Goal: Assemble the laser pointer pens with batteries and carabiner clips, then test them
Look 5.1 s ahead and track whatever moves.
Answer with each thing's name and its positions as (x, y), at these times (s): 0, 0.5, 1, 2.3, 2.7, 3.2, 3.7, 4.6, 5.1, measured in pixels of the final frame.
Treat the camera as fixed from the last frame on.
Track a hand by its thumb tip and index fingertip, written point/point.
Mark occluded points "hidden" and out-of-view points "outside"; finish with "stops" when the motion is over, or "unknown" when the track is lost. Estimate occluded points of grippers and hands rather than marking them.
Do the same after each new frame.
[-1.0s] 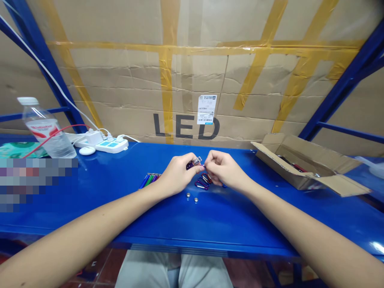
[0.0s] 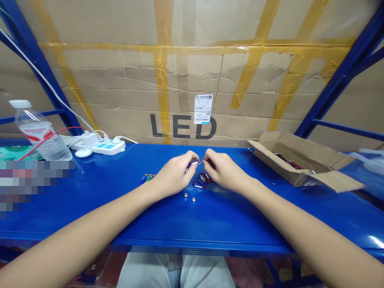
blue laser pointer pen: (192, 166) (190, 165) (190, 158) (192, 160) (199, 159) stops
blue carabiner clip: (201, 163) (201, 162) (206, 157) (199, 163) hidden hidden hidden hidden hidden
left hand: (196, 164)/(199, 163) (195, 165)/(198, 164) (190, 161)/(190, 158) (197, 163)/(199, 160) (173, 132)/(195, 142) (167, 130)/(187, 140) (164, 129)/(186, 135) (167, 130)/(186, 137) (167, 130)/(186, 138)
right hand: (204, 162)/(206, 166) (203, 162)/(205, 166) (207, 153)/(210, 157) (198, 162)/(200, 173) (201, 161)/(201, 167) (200, 160)/(201, 167) (200, 159)/(201, 167) (202, 159)/(199, 164) (202, 163)/(198, 167)

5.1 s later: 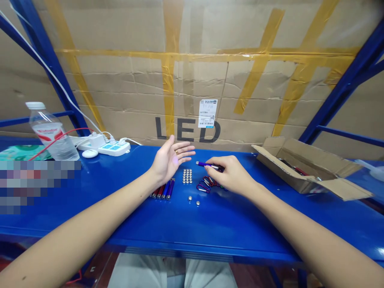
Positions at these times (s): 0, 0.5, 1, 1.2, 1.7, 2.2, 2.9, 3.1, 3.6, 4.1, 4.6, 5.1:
blue laser pointer pen: (205, 164) (206, 163) (206, 162) (207, 162) (212, 160) (213, 159) (213, 158) (213, 158) (211, 160) (197, 166) (192, 160) (188, 164)
left hand: (174, 133)/(192, 142) (174, 135)/(192, 143) (174, 135)/(191, 143) (174, 135)/(192, 144) (172, 133)/(192, 142) (174, 134)/(193, 144) (175, 135)/(193, 145) (175, 135)/(193, 145) (175, 135)/(193, 145) (196, 162)/(196, 158) (187, 158)/(190, 159) (183, 163)/(185, 165)
right hand: (207, 167)/(203, 171) (208, 166)/(205, 169) (208, 165)/(204, 169) (209, 165)/(205, 169) (214, 160)/(213, 166) (216, 158)/(216, 165) (215, 159)/(214, 164) (215, 159)/(213, 165) (213, 160)/(213, 167) (200, 167)/(197, 170) (199, 162)/(196, 162) (199, 163)/(194, 167)

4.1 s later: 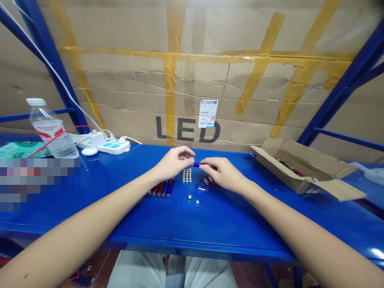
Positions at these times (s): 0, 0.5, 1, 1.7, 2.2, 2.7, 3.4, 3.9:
blue laser pointer pen: (197, 165) (192, 159) (188, 163) stops
left hand: (196, 160)/(196, 157) (188, 157)/(190, 158) (183, 162)/(184, 164) (182, 165)/(185, 165) (174, 167)/(174, 169) (174, 176)/(175, 174) (174, 156)/(174, 159) (175, 153)/(176, 157)
right hand: (200, 166)/(196, 169) (199, 161)/(196, 161) (198, 162)/(194, 166) (196, 166)/(192, 166) (198, 165)/(195, 167) (180, 201)/(168, 198) (172, 204)/(172, 198) (174, 205)/(177, 204)

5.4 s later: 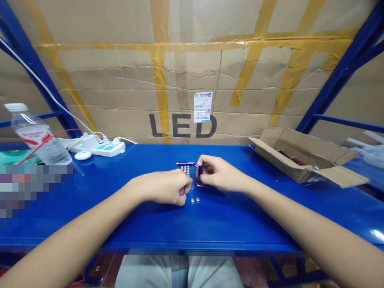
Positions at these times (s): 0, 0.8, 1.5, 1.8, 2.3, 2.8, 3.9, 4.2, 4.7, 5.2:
blue laser pointer pen: (198, 170) (197, 170) (202, 168) (203, 167) (201, 167) (202, 161) (198, 163) (206, 156) (202, 161) (200, 163)
silver button battery: (193, 200) (193, 200) (193, 200) (194, 199) (195, 183) (196, 168) hidden hidden hidden hidden
silver button battery: (198, 200) (198, 200) (198, 200) (198, 200) (198, 200) (198, 200) (198, 200) (198, 200) (198, 199) (195, 174)
left hand: (180, 200)/(183, 197) (195, 162)/(196, 163) (192, 172)/(194, 175) (194, 200)/(192, 199) (185, 207)/(184, 205) (196, 170)/(195, 171) (196, 168)/(201, 165) (197, 192)/(198, 192) (196, 203)/(202, 204) (194, 178)/(196, 180)
right hand: (204, 178)/(200, 173) (200, 175)/(196, 176) (207, 168)/(196, 169) (209, 166)/(199, 167) (207, 168)/(197, 168) (208, 168)/(205, 170) (201, 171)/(200, 173) (210, 165)/(206, 164) (206, 168)/(203, 169) (204, 171)/(201, 172)

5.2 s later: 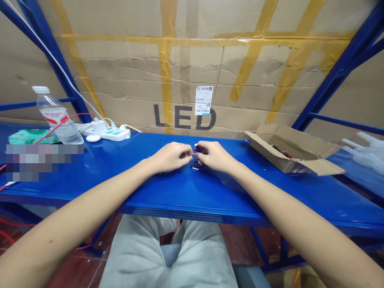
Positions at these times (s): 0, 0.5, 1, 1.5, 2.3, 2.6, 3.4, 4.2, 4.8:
silver pen end cap: hidden hidden hidden (171, 158) (173, 155) (176, 153) (187, 145) (190, 145) (190, 149)
left hand: (190, 159)/(191, 160) (191, 149)/(195, 149) (188, 151)/(193, 152) (177, 141)/(181, 140) (173, 158)/(174, 161) (178, 153)/(177, 154) (191, 147)/(189, 148) (193, 144)/(188, 149) (195, 149)/(190, 151)
right hand: (198, 154)/(196, 154) (195, 155)/(193, 157) (192, 158)/(192, 158) (193, 154)/(191, 152) (192, 153)/(191, 153) (195, 155)/(191, 155) (194, 151)/(188, 147) (197, 148)/(192, 150) (196, 152)/(197, 151)

